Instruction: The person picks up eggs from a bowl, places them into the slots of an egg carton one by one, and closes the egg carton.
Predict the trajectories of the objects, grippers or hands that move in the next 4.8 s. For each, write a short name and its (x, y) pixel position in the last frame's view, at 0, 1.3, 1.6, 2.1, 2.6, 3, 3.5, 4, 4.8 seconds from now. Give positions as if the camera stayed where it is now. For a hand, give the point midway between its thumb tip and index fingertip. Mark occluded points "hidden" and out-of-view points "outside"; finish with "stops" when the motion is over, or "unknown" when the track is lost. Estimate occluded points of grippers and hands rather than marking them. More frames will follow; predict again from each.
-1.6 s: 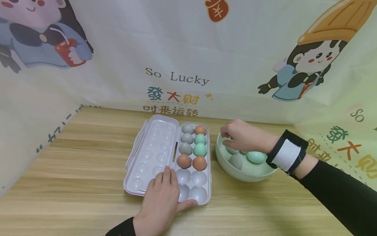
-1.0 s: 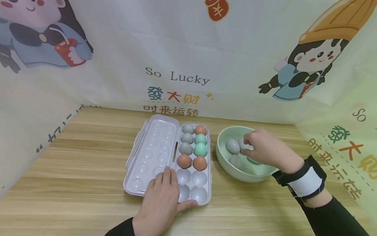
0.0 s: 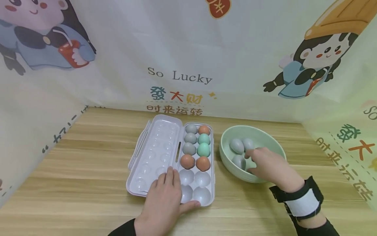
gray egg: (239, 162) (241, 161) (243, 160) (243, 159) (243, 157) (243, 157) (243, 156) (244, 155) (242, 150)
right hand: (238, 161) (233, 161) (234, 157) (233, 155) (234, 155) (233, 154) (233, 154) (236, 152) (232, 147)

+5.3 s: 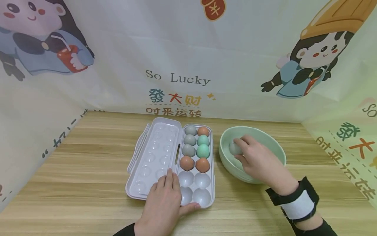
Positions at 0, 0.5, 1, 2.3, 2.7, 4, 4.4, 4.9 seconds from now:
gray egg: (236, 149) (223, 151) (207, 165) (196, 173) (189, 176) (185, 179) stops
right hand: (226, 146) (215, 149) (202, 163) (191, 171) (184, 171) (179, 174) stops

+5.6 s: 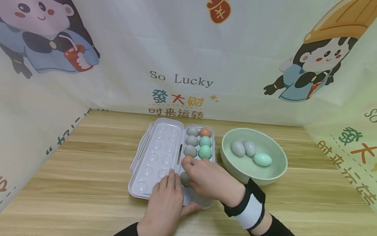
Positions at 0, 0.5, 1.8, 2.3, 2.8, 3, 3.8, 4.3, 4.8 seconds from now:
right hand: (186, 172) (189, 171) (231, 148) (231, 149) (232, 152) (231, 152) (230, 153) (231, 153) (234, 150)

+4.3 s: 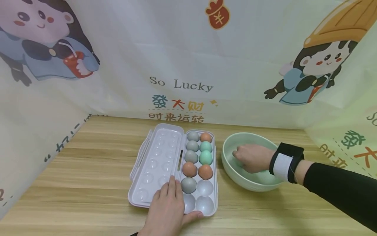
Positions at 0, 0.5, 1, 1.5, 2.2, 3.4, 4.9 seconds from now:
gray egg: (240, 159) (244, 157) (247, 154) (249, 153) (247, 154) (223, 158) (206, 185)
right hand: (232, 158) (236, 155) (238, 153) (238, 152) (236, 153) (213, 155) (201, 180)

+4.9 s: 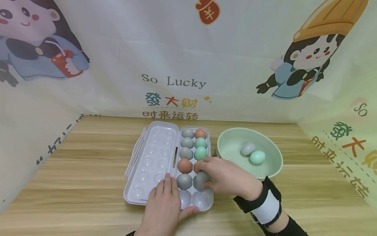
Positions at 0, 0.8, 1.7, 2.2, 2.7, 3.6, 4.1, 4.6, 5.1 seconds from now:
right hand: (196, 176) (196, 178) (195, 178) (195, 179) (195, 178) (205, 167) (237, 149) (250, 144) (246, 153)

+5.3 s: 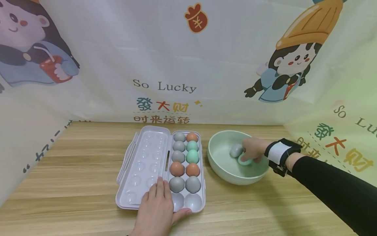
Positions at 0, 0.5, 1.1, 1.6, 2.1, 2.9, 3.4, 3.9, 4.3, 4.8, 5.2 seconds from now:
mint green egg: (246, 159) (244, 159) (242, 160) (242, 161) (243, 161) (241, 157) (236, 149) (227, 148) (215, 155) (209, 158) (203, 167)
right hand: (235, 155) (232, 158) (234, 158) (235, 157) (234, 158) (230, 155) (224, 146) (216, 145) (207, 152) (201, 156) (195, 165)

